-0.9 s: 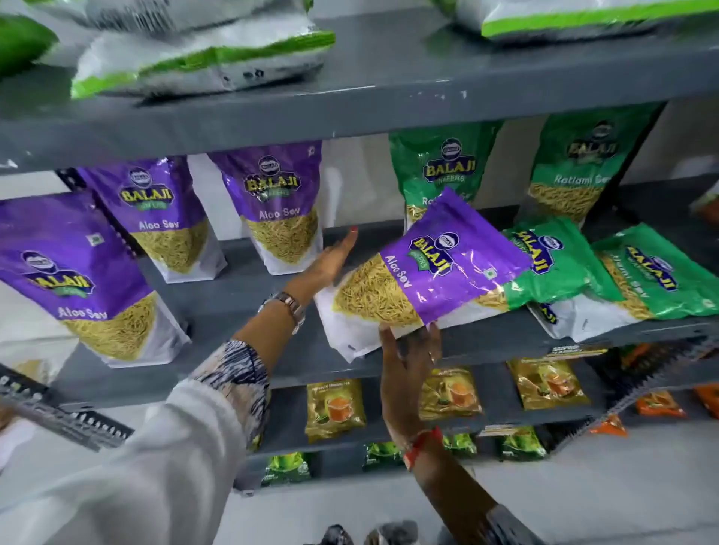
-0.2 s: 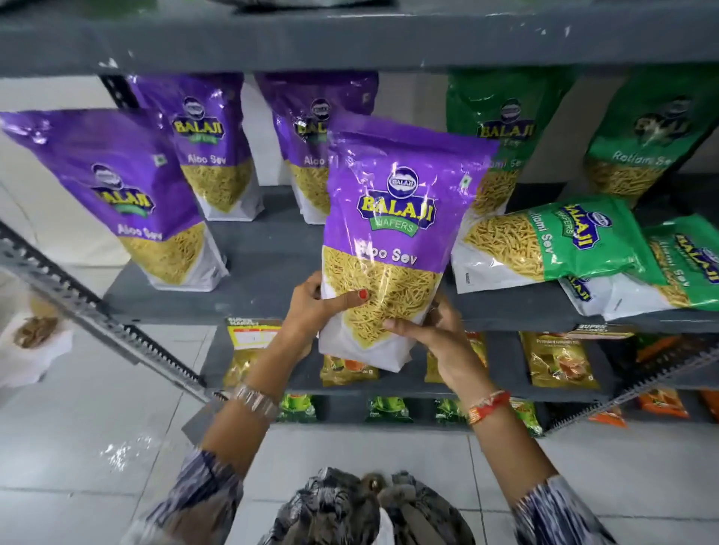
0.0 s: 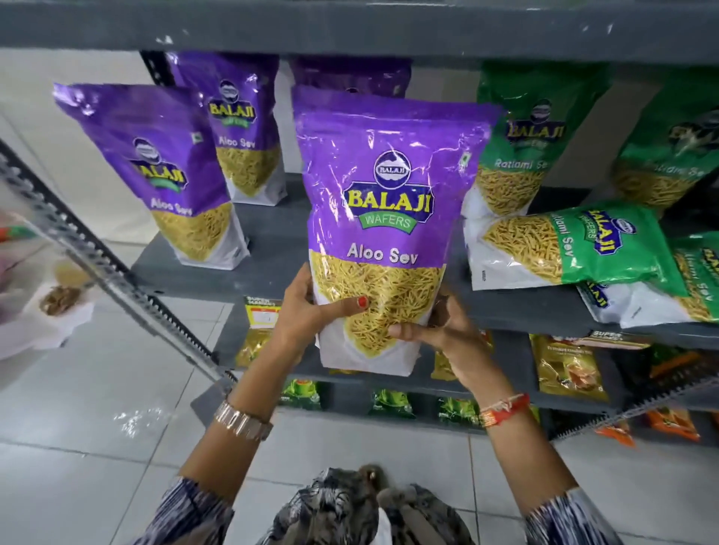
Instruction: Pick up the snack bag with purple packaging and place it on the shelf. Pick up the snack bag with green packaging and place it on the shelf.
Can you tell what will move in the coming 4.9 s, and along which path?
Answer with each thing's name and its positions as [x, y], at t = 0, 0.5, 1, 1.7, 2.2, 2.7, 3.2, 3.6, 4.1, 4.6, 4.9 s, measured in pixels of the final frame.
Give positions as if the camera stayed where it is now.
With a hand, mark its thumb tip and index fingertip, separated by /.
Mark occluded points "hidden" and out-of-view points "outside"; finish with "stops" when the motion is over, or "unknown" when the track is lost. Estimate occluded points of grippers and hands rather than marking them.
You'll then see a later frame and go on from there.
purple Balaji Aloo Sev bag: [384, 230] [323, 192] [329, 186] [571, 228] stops
green Balaji Ratlami Sev bag: [571, 247] [571, 247] [571, 247] [556, 250] [538, 252] [556, 224] [518, 197] [532, 200] stops
green Balaji Ratlami Sev bag: [674, 287] [674, 287] [674, 287] [674, 287] [674, 287] [674, 287] [674, 287] [674, 287] [696, 278] outside outside
left hand: [363, 310]/[343, 271] [326, 261]/[308, 225] [329, 249]/[313, 213] [509, 224]/[501, 204] [535, 266]/[528, 250] [535, 296]/[519, 262] [504, 260]/[493, 225] [516, 252]/[482, 215] [679, 240]/[651, 245] [686, 350]/[669, 328] outside/[699, 328]
right hand: [391, 336]/[406, 291] [350, 276]/[364, 235] [351, 256]/[369, 215] [509, 267]/[531, 284] [513, 289]/[533, 272] [570, 315]/[582, 266] [526, 261]/[543, 223] [573, 255]/[610, 220] [673, 297]/[662, 301] [713, 364]/[711, 341] outside

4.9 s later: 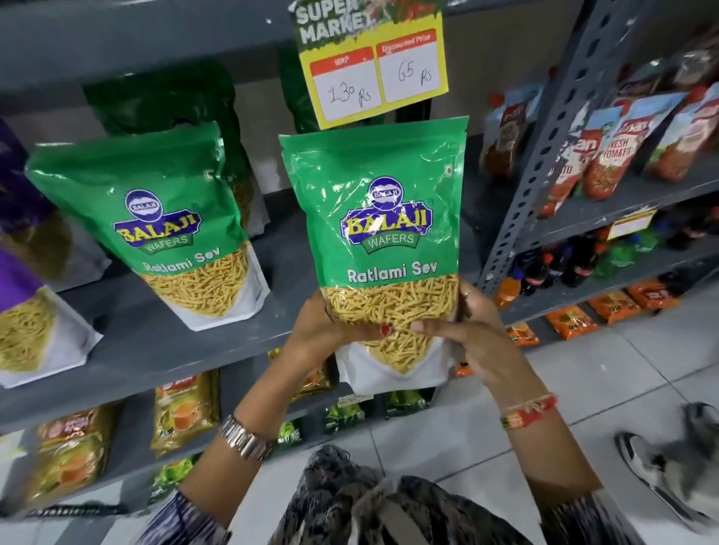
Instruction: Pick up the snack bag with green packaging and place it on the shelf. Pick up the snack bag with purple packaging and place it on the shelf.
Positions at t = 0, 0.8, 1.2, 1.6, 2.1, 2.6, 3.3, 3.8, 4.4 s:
purple Balaji Aloo Sev bag: [31, 320] [31, 320] [31, 320] [31, 320] [31, 320] [31, 320] [31, 320] outside [1, 287]
green Balaji Ratlami Sev bag: [166, 233] [166, 233] [166, 233] [166, 233] [176, 237] [184, 230] [238, 226] stops
green Balaji Ratlami Sev bag: [388, 256] [373, 197] [388, 186] [395, 190] [395, 190] [395, 190] [395, 190] [395, 190] hidden
left hand: [381, 339]/[367, 301] [369, 260]/[341, 224] [386, 259]/[354, 225] [348, 292]/[322, 264] [159, 276]/[150, 272] [162, 285]/[150, 272] outside outside outside
right hand: [415, 335]/[422, 291] [385, 255]/[402, 211] [399, 255]/[417, 215] [392, 273]/[425, 250] [235, 296]/[266, 251] [227, 292]/[265, 256] [33, 354]/[65, 301] [12, 351]/[59, 294] outside

